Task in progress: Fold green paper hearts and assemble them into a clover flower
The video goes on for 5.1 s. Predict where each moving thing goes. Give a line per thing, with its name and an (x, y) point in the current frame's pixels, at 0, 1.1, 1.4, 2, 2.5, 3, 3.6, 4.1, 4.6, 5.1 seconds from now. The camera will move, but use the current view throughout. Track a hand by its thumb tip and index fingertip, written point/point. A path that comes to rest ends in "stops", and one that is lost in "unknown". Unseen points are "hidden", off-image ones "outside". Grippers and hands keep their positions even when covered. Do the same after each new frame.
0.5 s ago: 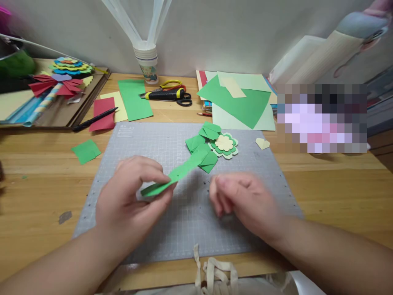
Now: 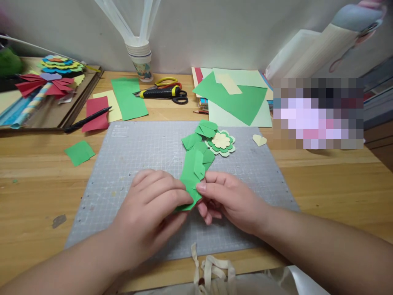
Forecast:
green paper heart: (192, 180) (192, 193) (191, 196) (191, 194) (192, 196) (189, 189) (194, 173) (194, 173) stops
left hand: (196, 201)/(205, 205) (197, 192)/(202, 182) (199, 195)/(207, 192) (201, 192)/(204, 191) (199, 193)/(203, 199) (193, 192)/(197, 195) (194, 199)/(202, 202) (203, 186)/(196, 193) (204, 187)/(194, 196) (207, 189)/(194, 197)
right hand: (206, 181)/(214, 198) (209, 194)/(211, 201) (207, 195)/(210, 201) (208, 194)/(209, 202) (206, 196)/(208, 201) (210, 191)/(209, 184) (210, 178)/(215, 201) (209, 183)/(207, 206) (209, 183)/(203, 207) (201, 195)/(198, 205)

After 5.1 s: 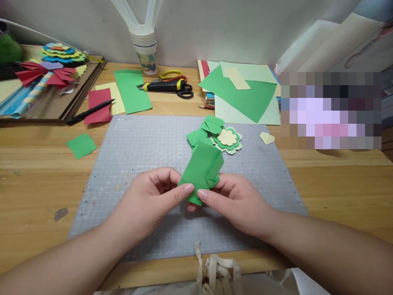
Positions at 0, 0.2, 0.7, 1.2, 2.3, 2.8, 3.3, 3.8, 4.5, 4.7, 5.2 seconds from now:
green paper heart: (201, 172) (202, 172) (203, 170) (207, 167) (191, 215) (192, 232) (192, 220) (194, 169) (196, 189) (195, 213) (193, 192)
left hand: (213, 186)/(199, 194) (213, 186)/(201, 194) (216, 194)/(205, 195) (202, 178)/(201, 194) (211, 192)/(205, 196) (213, 207)/(205, 214) (212, 200)/(202, 209) (199, 172)/(190, 173) (205, 182)/(200, 162) (210, 194)/(217, 176) (203, 186)/(197, 192)
right hand: (207, 192)/(204, 203) (207, 192)/(204, 203) (209, 189)/(208, 201) (213, 181)/(207, 191) (214, 196)/(219, 203) (214, 209)/(229, 218) (214, 190)/(217, 199) (219, 168)/(223, 172) (231, 180)/(228, 180) (221, 167)/(221, 170) (211, 184)/(217, 184)

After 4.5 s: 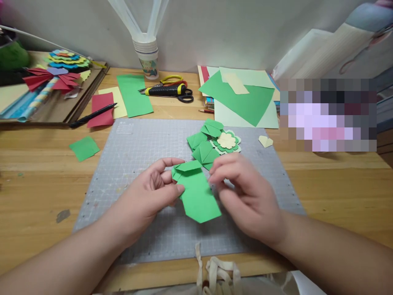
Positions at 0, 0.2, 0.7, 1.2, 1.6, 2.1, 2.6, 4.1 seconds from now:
green paper heart: (196, 191) (196, 215) (194, 194) (196, 196) (196, 201) (216, 221) (209, 215) (190, 190)
left hand: (205, 184)/(201, 164) (210, 196)/(217, 178) (203, 188)/(198, 194) (202, 189)/(203, 194) (198, 194)/(197, 201) (212, 202)/(212, 207) (214, 205)/(201, 207) (213, 190)/(203, 192)
right hand: (231, 182)/(228, 182) (222, 169)/(222, 172) (212, 186)/(217, 186) (214, 188)/(218, 191) (212, 198)/(216, 204) (218, 202)/(222, 200) (208, 197)/(215, 200) (210, 194)/(220, 195)

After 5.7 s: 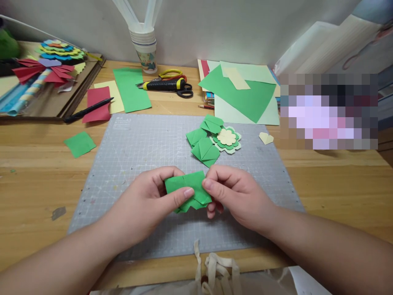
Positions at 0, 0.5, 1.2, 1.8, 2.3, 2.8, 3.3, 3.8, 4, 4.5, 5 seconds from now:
green paper heart: (189, 190) (191, 190) (190, 201) (193, 201) (194, 202) (187, 192) (190, 202) (191, 203) (191, 206) (181, 188) (183, 191)
left hand: (211, 189)/(204, 194) (213, 194)/(205, 197) (210, 202)/(201, 210) (214, 203)/(205, 210) (215, 203)/(204, 211) (209, 191)/(197, 204) (210, 200)/(199, 213) (211, 201)/(200, 214) (212, 202)/(201, 214) (205, 180)/(195, 188) (208, 183)/(194, 193)
right hand: (213, 181)/(224, 195) (215, 177)/(227, 197) (211, 196)/(216, 193) (211, 190)/(221, 192) (211, 192)/(220, 192) (204, 208)/(216, 196) (208, 213)/(227, 213) (213, 200)/(240, 215) (219, 184)/(236, 216) (208, 190)/(220, 203) (204, 199)/(219, 204)

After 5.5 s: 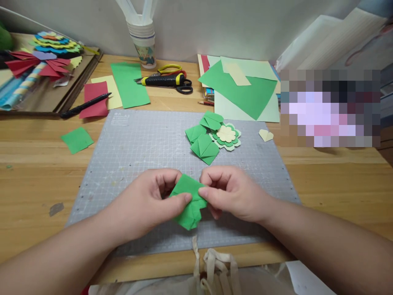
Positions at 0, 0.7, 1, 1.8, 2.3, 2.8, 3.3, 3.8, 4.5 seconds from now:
green paper heart: (189, 201) (192, 197) (192, 194) (184, 179) (190, 189) (189, 192) (188, 192) (185, 191) (183, 184)
left hand: (210, 202)/(201, 203) (211, 194)/(195, 203) (210, 190)/(198, 205) (202, 175)/(196, 186) (207, 183)/(199, 188) (201, 171)/(195, 184) (200, 167)/(196, 179) (195, 161)/(196, 168) (209, 182)/(197, 188)
right hand: (205, 200)/(225, 197) (204, 190)/(215, 192) (202, 188)/(213, 189) (211, 169)/(216, 186) (214, 175)/(222, 190) (215, 177)/(226, 191) (226, 164)/(218, 181) (216, 183)/(225, 192) (205, 185)/(206, 177)

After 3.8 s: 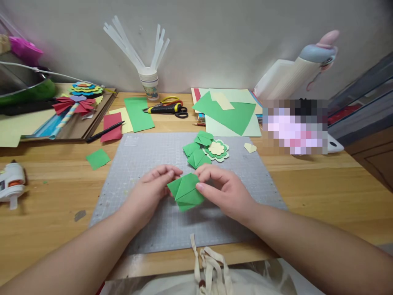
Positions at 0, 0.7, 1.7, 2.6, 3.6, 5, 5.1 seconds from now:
green paper heart: (187, 192) (185, 188) (222, 143) (199, 172) (198, 179) (201, 187) (198, 183)
green paper heart: (199, 160) (199, 160) (202, 162) (180, 167) (180, 177) (183, 192) (180, 189)
left hand: (194, 169)/(195, 176) (205, 185)/(196, 191) (215, 159)/(209, 156) (194, 167)/(187, 158) (198, 171)/(201, 177) (203, 186)/(199, 194) (202, 184)/(197, 192)
right hand: (210, 184)/(216, 191) (202, 187)/(203, 182) (240, 137)/(239, 141) (211, 166)/(215, 170) (207, 173)/(211, 177) (212, 167)/(213, 174) (217, 160)/(215, 166)

